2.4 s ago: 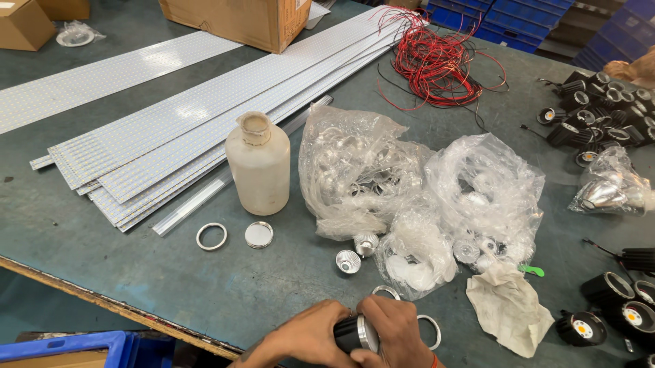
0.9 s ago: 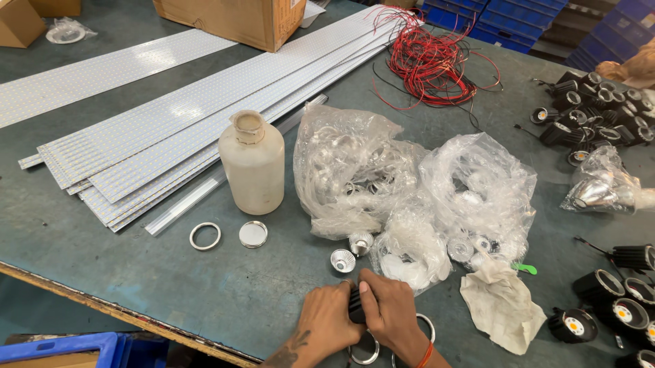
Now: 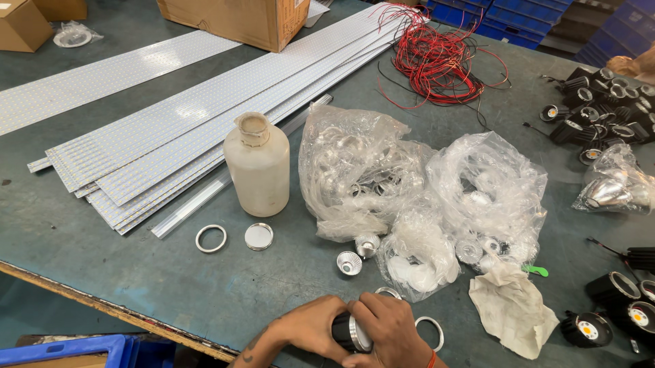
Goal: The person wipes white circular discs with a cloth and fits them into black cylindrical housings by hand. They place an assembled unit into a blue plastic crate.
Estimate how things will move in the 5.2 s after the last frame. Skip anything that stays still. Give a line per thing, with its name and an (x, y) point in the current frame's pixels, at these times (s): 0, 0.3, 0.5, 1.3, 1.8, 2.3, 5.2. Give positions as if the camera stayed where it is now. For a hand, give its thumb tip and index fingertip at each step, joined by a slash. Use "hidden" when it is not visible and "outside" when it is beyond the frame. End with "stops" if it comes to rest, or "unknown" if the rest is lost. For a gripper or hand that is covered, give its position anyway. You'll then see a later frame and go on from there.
black cylindrical housing with white disc and silver ring: (351, 332) (352, 327) (350, 325) (353, 327) (352, 325) (355, 320) outside
left hand: (350, 363)/(346, 335) (355, 359)/(345, 332) (355, 355)/(349, 327) (353, 361)/(347, 334) (360, 351)/(350, 330) (366, 331)/(356, 311) outside
right hand: (342, 361)/(355, 308) (347, 346)/(355, 305) (347, 350)/(353, 297) (349, 340)/(358, 303) (352, 323)/(359, 306) (357, 305)/(359, 300) unknown

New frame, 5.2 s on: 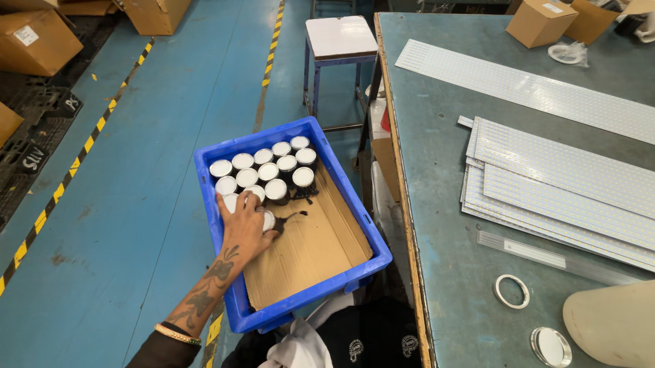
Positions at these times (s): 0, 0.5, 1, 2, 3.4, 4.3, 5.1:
left hand: (272, 236)/(262, 214) (269, 227)/(261, 201) (271, 219)/(262, 188) outside outside stops

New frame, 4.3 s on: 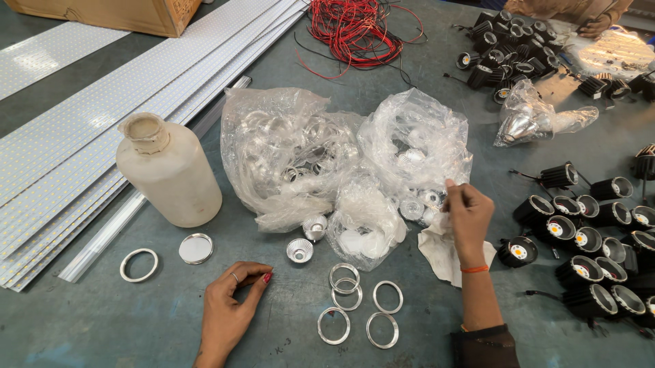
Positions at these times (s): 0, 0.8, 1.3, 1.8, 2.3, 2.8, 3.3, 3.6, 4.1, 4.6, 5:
black cylindrical housing with exposed yellow LED: (517, 251) (517, 251) (517, 251) (517, 251) (517, 251) (517, 251) (517, 251) (517, 251) (511, 251) (559, 220) (359, 223)
silver reflector cup: (299, 251) (299, 251) (299, 251) (298, 248) (296, 250) (296, 251) (298, 251) (297, 252) (295, 251) (302, 253) (313, 258)
left hand: (264, 278)/(268, 269) (264, 277)/(267, 268) (302, 265)/(283, 231) (297, 268)/(287, 238) (294, 271)/(287, 238) (295, 271)/(287, 241) (295, 272)/(290, 250) (294, 272)/(291, 253) (292, 270)/(289, 252) (294, 273)/(290, 251) (304, 282)/(281, 246)
right hand: (448, 182)/(444, 200) (423, 196)/(422, 192) (416, 196)/(416, 194) (433, 189)/(436, 188) (411, 205)/(417, 167) (396, 210)/(409, 213) (425, 197)/(427, 185) (420, 197)/(425, 178) (500, 237)/(524, 236) (544, 216)/(567, 208) (369, 227)/(380, 200)

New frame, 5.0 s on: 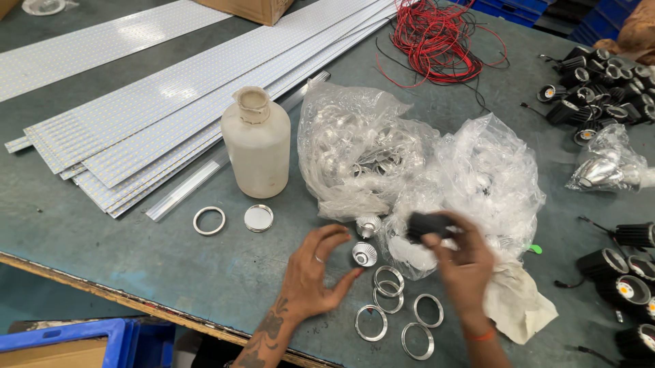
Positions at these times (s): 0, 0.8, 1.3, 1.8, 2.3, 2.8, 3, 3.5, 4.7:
black cylindrical housing with exposed yellow LED: (430, 227) (342, 260) (319, 251) (334, 250) (336, 252) (341, 269) (342, 268) stops
off-white wiping cloth: (515, 298) (515, 298) (515, 298) (515, 298) (501, 267) (370, 271) (372, 269) (382, 254) (364, 275)
left hand: (359, 272)/(348, 233) (361, 269)/(349, 236) (335, 247)/(319, 227) (343, 257)/(338, 228) (344, 262)/(338, 231) (362, 284)/(354, 250) (364, 286)/(354, 252) (358, 278)/(352, 249) (355, 270)/(344, 242)
right hand: (431, 236)/(447, 212) (381, 259)/(380, 249) (442, 226)/(444, 219) (551, 264)/(570, 261) (518, 259)/(523, 254) (370, 251)/(366, 243) (374, 253)/(373, 241) (395, 231)/(382, 230) (375, 257)/(363, 248)

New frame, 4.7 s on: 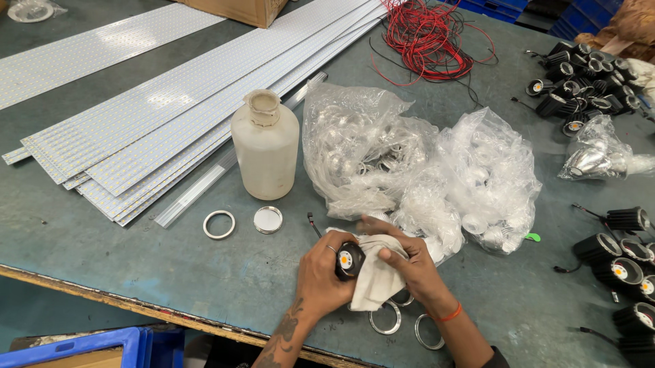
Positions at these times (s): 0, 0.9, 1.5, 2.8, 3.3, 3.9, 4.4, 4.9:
black cylindrical housing with exposed yellow LED: (349, 261) (346, 261) (346, 261) (346, 261) (343, 259) (343, 259) (335, 253) (334, 251)
off-white wiping cloth: (377, 270) (352, 264) (353, 265) (350, 259) (349, 261) (353, 254) (359, 256) (503, 199)
left hand: (364, 267)/(352, 240) (350, 265)/(347, 239) (355, 267)/(348, 241) (351, 265)/(346, 239) (355, 262)/(345, 238) (346, 265)/(344, 239) (344, 257)/(338, 234) (351, 256)/(334, 229)
right hand: (383, 252)/(370, 245) (370, 283)/(349, 270) (371, 285)/(351, 272) (363, 281)/(348, 267) (367, 282)/(348, 268) (367, 275)/(353, 265) (375, 270)/(361, 255) (478, 216)/(505, 195)

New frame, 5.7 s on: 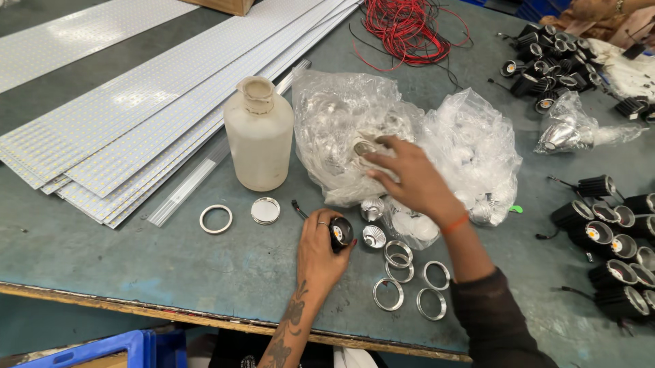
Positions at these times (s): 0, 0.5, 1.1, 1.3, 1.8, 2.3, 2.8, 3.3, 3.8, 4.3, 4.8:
black cylindrical housing with exposed yellow LED: (340, 234) (343, 237) (348, 239) stops
silver reflector cup: (374, 237) (373, 237) (362, 231) (360, 240) (356, 243) (360, 245) (356, 245) (353, 242) stops
left hand: (352, 242)/(339, 219) (343, 248)/(343, 221) (350, 250)/(352, 221) (353, 249)/(352, 219) (352, 249)/(353, 221) (352, 249)/(355, 223) (353, 250)/(356, 224) (352, 250)/(351, 222) stops
right hand: (371, 174)/(367, 158) (372, 249)/(371, 220) (373, 247)/(366, 214) (369, 256)/(360, 223) (365, 257)/(353, 229) (365, 261)/(354, 230) (362, 261)/(351, 233) (361, 256)/(350, 229) (360, 253)/(345, 229) (361, 254)/(346, 231) (361, 262)/(351, 224)

